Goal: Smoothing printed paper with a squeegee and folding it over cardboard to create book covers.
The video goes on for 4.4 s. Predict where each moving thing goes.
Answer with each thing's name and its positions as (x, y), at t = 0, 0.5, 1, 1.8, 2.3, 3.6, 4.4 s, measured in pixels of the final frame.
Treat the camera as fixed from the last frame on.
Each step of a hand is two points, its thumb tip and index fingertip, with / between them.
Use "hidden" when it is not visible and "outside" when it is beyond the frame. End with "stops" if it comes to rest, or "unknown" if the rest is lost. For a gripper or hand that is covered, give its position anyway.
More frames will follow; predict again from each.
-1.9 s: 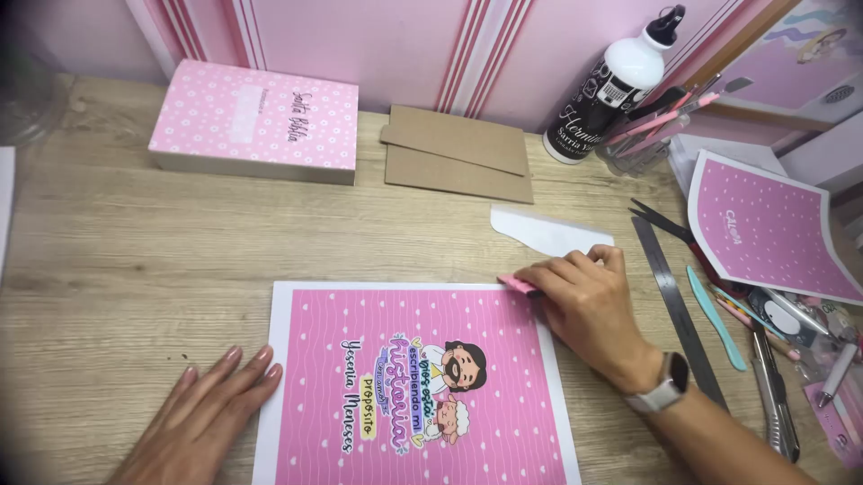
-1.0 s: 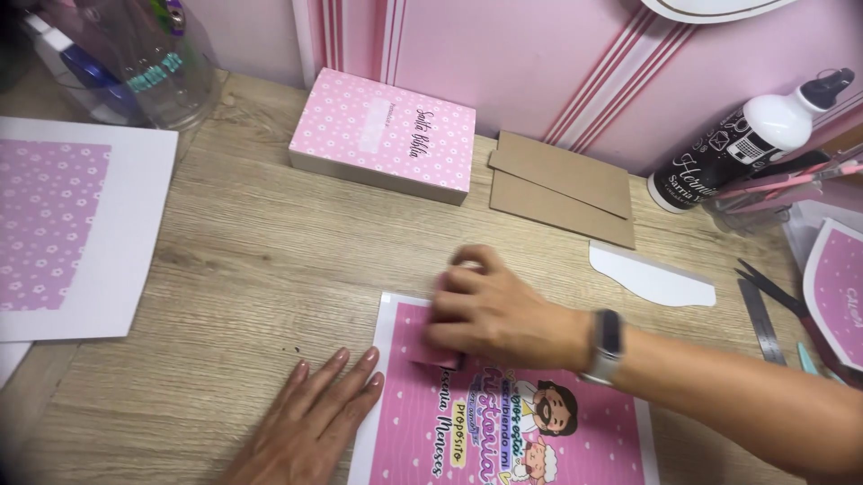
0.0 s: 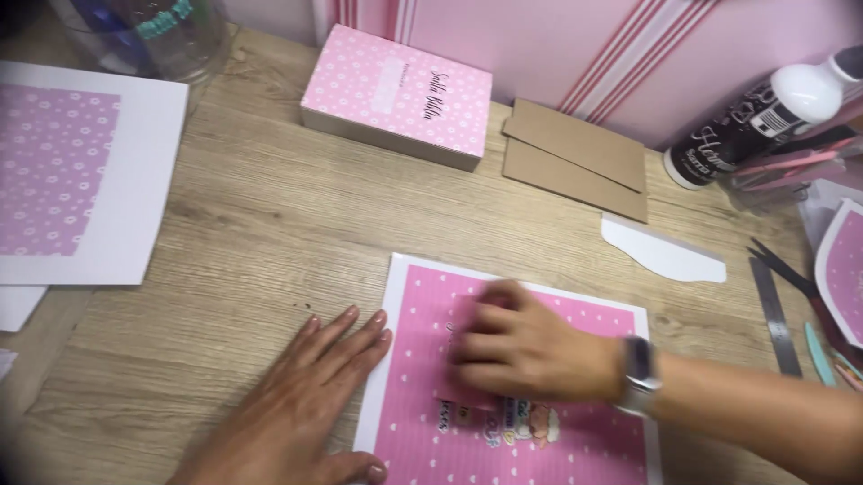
pink squeegee: (469, 357) (645, 416) (590, 463) outside (396, 480) outside (467, 451)
left hand: (373, 472)/(387, 346) (375, 477)/(388, 343) (373, 477)/(385, 340) outside/(392, 349) (355, 427)/(380, 354) (361, 440)/(387, 355) (360, 477)/(392, 359)
right hand: (458, 380)/(474, 380) (669, 453)/(625, 422) (575, 479)/(564, 465) outside outside outside outside/(438, 479)

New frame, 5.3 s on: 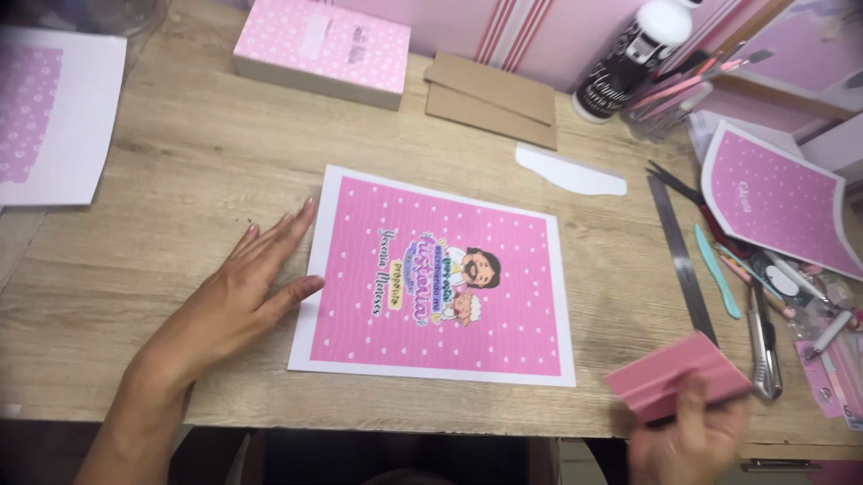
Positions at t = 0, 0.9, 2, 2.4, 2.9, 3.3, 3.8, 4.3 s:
pink squeegee: (677, 379) (538, 337) (487, 374) (434, 349) (387, 361) (332, 323) (530, 381) (519, 242)
left hand: (319, 283)/(316, 201) (325, 339)/(342, 237) (326, 338)/(342, 236) (322, 346)/(340, 233) (321, 349)/(342, 232) (316, 356)/(339, 233) (315, 367)/(337, 233) (316, 377)/(346, 229)
right hand: (698, 375)/(713, 372) (553, 351)/(538, 319) (489, 381)/(471, 364) (444, 354)/(432, 341) (371, 362)/(374, 351) (345, 319)/(336, 306) (536, 397)/(531, 358) (518, 241)/(516, 230)

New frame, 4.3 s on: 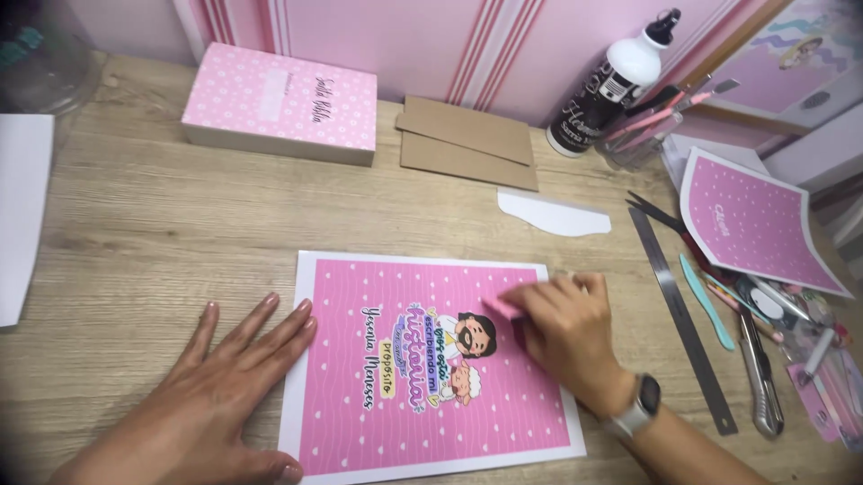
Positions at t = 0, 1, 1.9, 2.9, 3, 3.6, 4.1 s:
pink squeegee: (504, 309) (365, 287) outside (467, 287) (477, 335) (586, 378) (686, 422)
left hand: (292, 481)/(312, 324) (302, 476)/(300, 323) (288, 481)/(294, 303) (288, 481)/(301, 301) (286, 481)/(300, 303) (299, 436)/(320, 320) (462, 297)/(443, 218)
right hand: (502, 306)/(499, 296) (378, 282)/(376, 280) (304, 470)/(308, 474) (471, 288)/(472, 281) (487, 340)/(488, 333) (606, 386)/(579, 361) (598, 471)/(596, 397)

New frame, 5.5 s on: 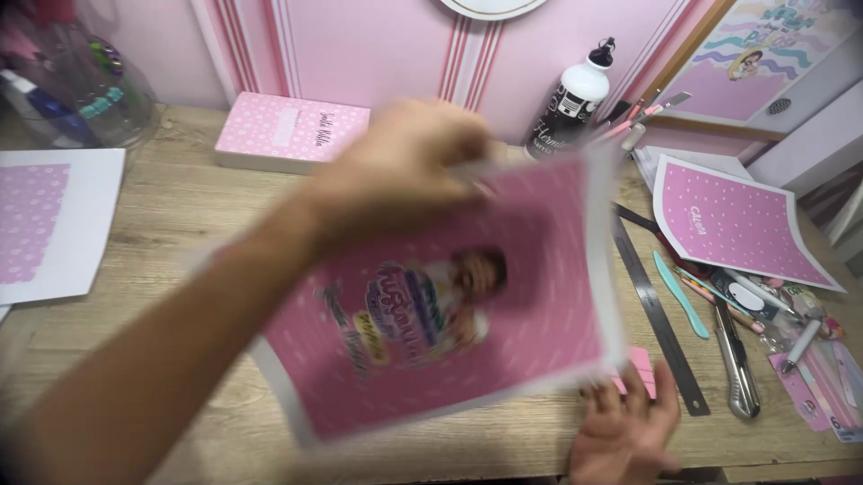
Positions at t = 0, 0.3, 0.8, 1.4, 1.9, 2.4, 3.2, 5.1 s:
pink cover sheet with Jesus and lamb cartoon: (425, 303) (433, 387) (410, 426) (407, 416) (427, 418) (407, 426) (437, 420) (728, 222)
left hand: (484, 205)/(479, 190) (376, 317)/(367, 213) (371, 310)/(386, 267) (367, 275)/(395, 262) (424, 298)/(427, 288) (420, 295)/(424, 292) (357, 282)/(350, 284) (172, 250)/(153, 255)
right hand: (670, 440)/(659, 366) (538, 312)/(585, 244) (478, 315)/(467, 280) (487, 303)/(484, 254) (494, 294)/(509, 253) (482, 295)/(477, 298) (513, 282)/(519, 288) (683, 285)/(707, 245)

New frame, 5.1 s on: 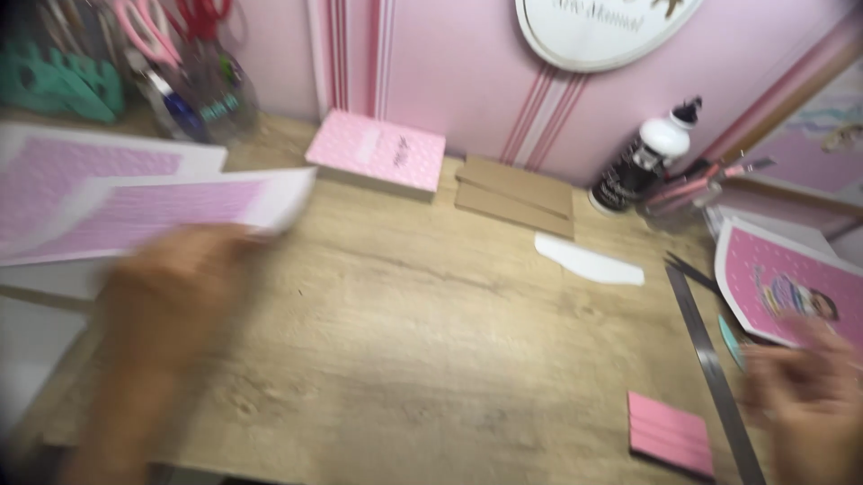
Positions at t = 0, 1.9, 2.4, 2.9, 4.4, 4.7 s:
lilac floral printed sheet: (155, 218) (449, 372) stops
white laminating film sheet: (30, 353) hidden hidden hidden (454, 479) outside
right hand: (750, 356)/(783, 318) (536, 429)/(536, 375) (535, 429)/(536, 377) (528, 426)/(496, 378) (476, 456)/(467, 397) (482, 484)/(457, 430)

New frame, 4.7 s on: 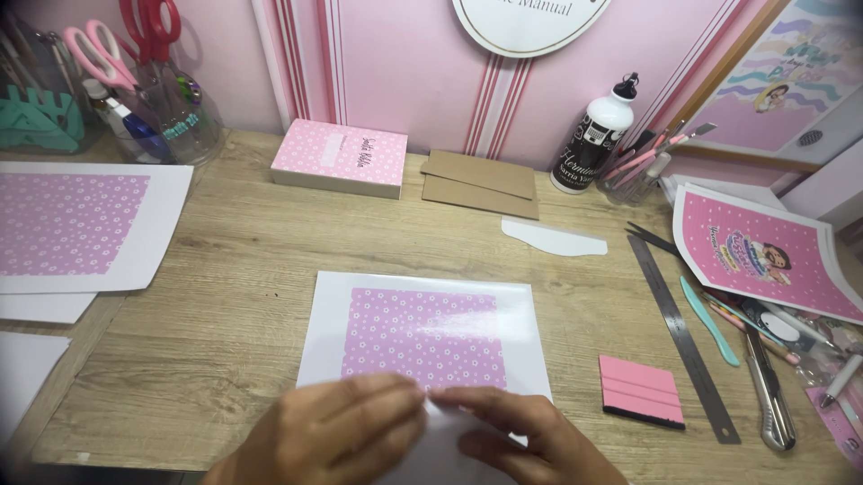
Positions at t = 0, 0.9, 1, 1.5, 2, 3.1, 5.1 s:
white laminating film sheet: (438, 451) (467, 446) (467, 447) (484, 454) (480, 452) (454, 441) (560, 389)
left hand: (404, 439)/(422, 422) (385, 417)/(378, 412) (396, 438)/(381, 432) (368, 457)/(387, 469) (373, 461)/(384, 435) (431, 410)/(428, 362) (278, 340)/(295, 299)
right hand: (464, 448)/(436, 400) (531, 415)/(536, 381) (526, 421)/(527, 385) (531, 404)/(529, 402) (555, 407)/(549, 418) (519, 432)/(554, 385) (711, 398)/(736, 393)

